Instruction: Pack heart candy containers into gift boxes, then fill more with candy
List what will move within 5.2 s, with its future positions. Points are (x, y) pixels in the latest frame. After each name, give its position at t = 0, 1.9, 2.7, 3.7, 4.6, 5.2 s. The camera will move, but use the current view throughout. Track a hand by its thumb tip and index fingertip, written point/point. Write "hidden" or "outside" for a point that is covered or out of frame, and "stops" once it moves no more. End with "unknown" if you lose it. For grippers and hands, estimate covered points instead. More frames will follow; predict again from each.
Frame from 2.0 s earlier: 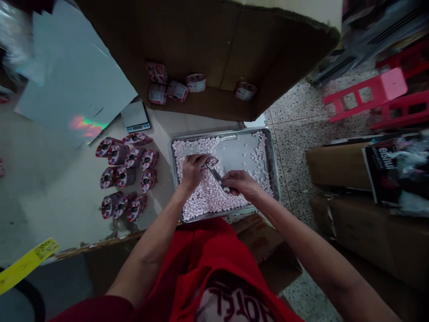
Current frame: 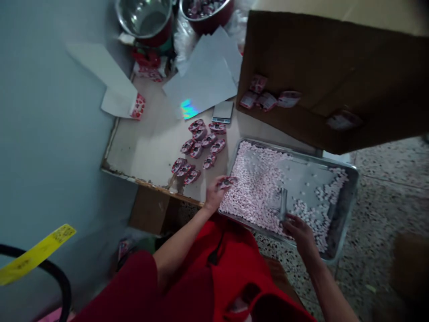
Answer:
narrow metal scoop: (283, 204) (309, 183) (268, 177) (297, 197) (284, 197) (269, 198)
pink heart candy container: (228, 182) hidden (197, 179) stops
pink heart candy container: (342, 121) hidden (238, 196) (257, 167) (261, 176) (272, 174)
right hand: (283, 220)/(285, 217) (312, 198)/(311, 194) (286, 190)/(279, 183) (308, 215)/(302, 207) (298, 214)/(290, 207) (268, 205)/(267, 199)

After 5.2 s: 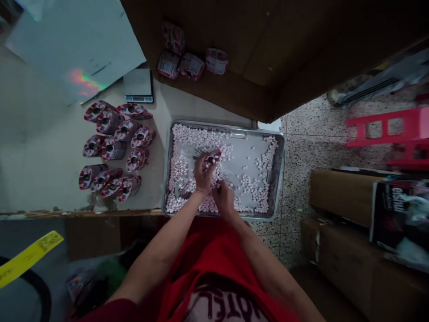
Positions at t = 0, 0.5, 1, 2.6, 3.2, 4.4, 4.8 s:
narrow metal scoop: (217, 183) (213, 183) (215, 189) hidden (236, 148) (247, 169) (245, 166)
pink heart candy container: (211, 160) (200, 158) (206, 165) (45, 163) (63, 179) stops
pink heart candy container: (217, 61) (217, 61) (217, 61) (217, 61) (217, 61) (224, 76) (212, 140)
left hand: (214, 163)/(208, 156) (200, 161)/(200, 153) (205, 169)/(207, 161) (56, 164)/(31, 164) (193, 150)/(193, 145) (231, 85)/(224, 70) (217, 150)/(209, 136)
right hand: (217, 190)/(216, 185) (221, 201)/(218, 192) (223, 203)/(220, 197) unknown

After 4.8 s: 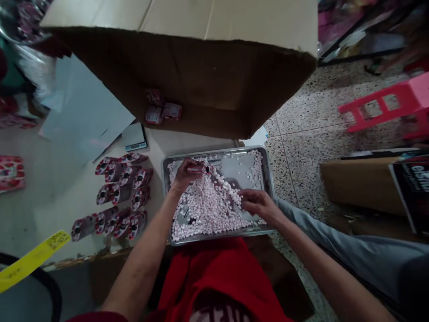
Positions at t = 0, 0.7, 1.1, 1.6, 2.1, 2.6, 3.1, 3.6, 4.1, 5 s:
narrow metal scoop: (228, 188) (205, 191) (226, 192) (225, 197) (207, 202) (212, 213) (235, 173) (231, 173) (229, 175) (226, 172)
pink heart candy container: (198, 169) (198, 181) (199, 186) (197, 180) (199, 186) (202, 189) (191, 195) (194, 188) (161, 230) (94, 245)
left hand: (203, 177)/(195, 166) (196, 187)/(197, 178) (202, 191)/(194, 184) (202, 184)/(194, 177) (195, 190)/(199, 181) (200, 196)/(201, 188) (191, 202)/(185, 194) (194, 194)/(188, 187) (159, 239)/(150, 233) (119, 233)/(112, 232)
right hand: (241, 206)/(236, 198) (218, 200)/(214, 198) (234, 210)/(231, 203) (231, 212)/(227, 203) (218, 215)/(217, 207) (228, 233)/(225, 222) (245, 185)/(242, 178) (240, 185)/(237, 178) (234, 190)/(236, 181) unknown

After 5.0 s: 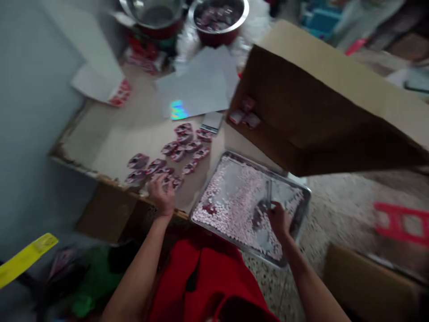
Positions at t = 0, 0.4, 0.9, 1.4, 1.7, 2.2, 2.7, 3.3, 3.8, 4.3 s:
narrow metal scoop: (267, 190) (266, 189) (258, 192) (272, 198) (267, 196) (254, 196) (248, 191) (251, 213) (265, 217) (260, 214)
pink heart candy container: (251, 120) (251, 120) (251, 120) (254, 145) (247, 171) (235, 171) (234, 183) (241, 200) (247, 185) (244, 191)
left hand: (175, 180)/(171, 175) (255, 175)/(256, 171) (255, 139)/(263, 135) (262, 152)/(263, 141) (254, 176)/(252, 165) (242, 177)/(238, 166) (238, 192)/(237, 174) (250, 207)/(243, 195) (252, 189)/(251, 180) (241, 194)/(249, 189)

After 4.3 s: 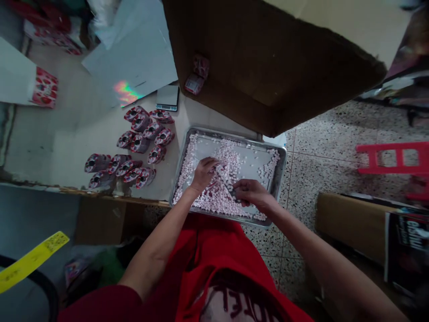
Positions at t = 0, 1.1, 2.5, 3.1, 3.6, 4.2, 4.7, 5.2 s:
narrow metal scoop: (225, 185) (248, 166) (243, 158) (252, 184) (223, 185) (224, 179) (220, 176) (219, 174)
pink heart candy container: (216, 166) (206, 157) hidden (100, 141) stops
pink heart candy container: (194, 84) (194, 84) hidden (189, 160) (213, 165) (205, 157) (204, 160) (206, 163)
left hand: (212, 171)/(218, 163) (211, 161)/(206, 154) unknown
right hand: (234, 196)/(233, 190) (253, 181)/(251, 174) (247, 173)/(246, 167) (252, 200)/(251, 196) (219, 192)/(219, 188) (229, 197)/(227, 189) (229, 192)/(226, 186) (223, 177)/(223, 177)

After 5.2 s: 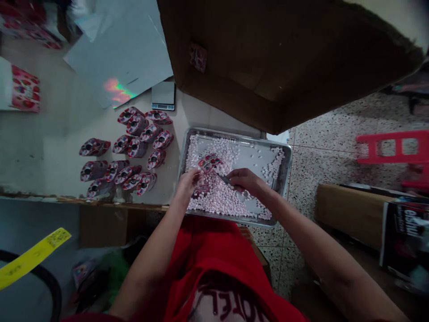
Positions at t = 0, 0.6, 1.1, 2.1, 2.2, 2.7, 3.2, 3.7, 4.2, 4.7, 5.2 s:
narrow metal scoop: (224, 179) (250, 173) (229, 179) (226, 183) (226, 184) (250, 161) (219, 181) (218, 191) (226, 185) (232, 182) (227, 176)
pink heart candy container: (208, 164) (197, 163) (223, 159) (218, 167) (218, 167) (201, 169) (193, 170) (209, 178) (183, 175) (43, 178) (70, 168)
left hand: (200, 168)/(198, 168) (203, 165)/(196, 156) (227, 162)/(219, 153) (217, 170)/(221, 162) (217, 172)/(221, 163) (205, 174)/(203, 164) (193, 173)/(195, 163) (210, 180)/(212, 173) (184, 180)/(182, 171) (55, 179)/(37, 175) (76, 171)/(66, 166)
right hand: (229, 183)/(228, 182) (253, 188)/(251, 182) (228, 185)/(227, 181) (235, 200)/(233, 192) (237, 201)/(235, 194) (254, 176)/(253, 169) (229, 192)/(225, 186) (226, 199)/(224, 194) unknown

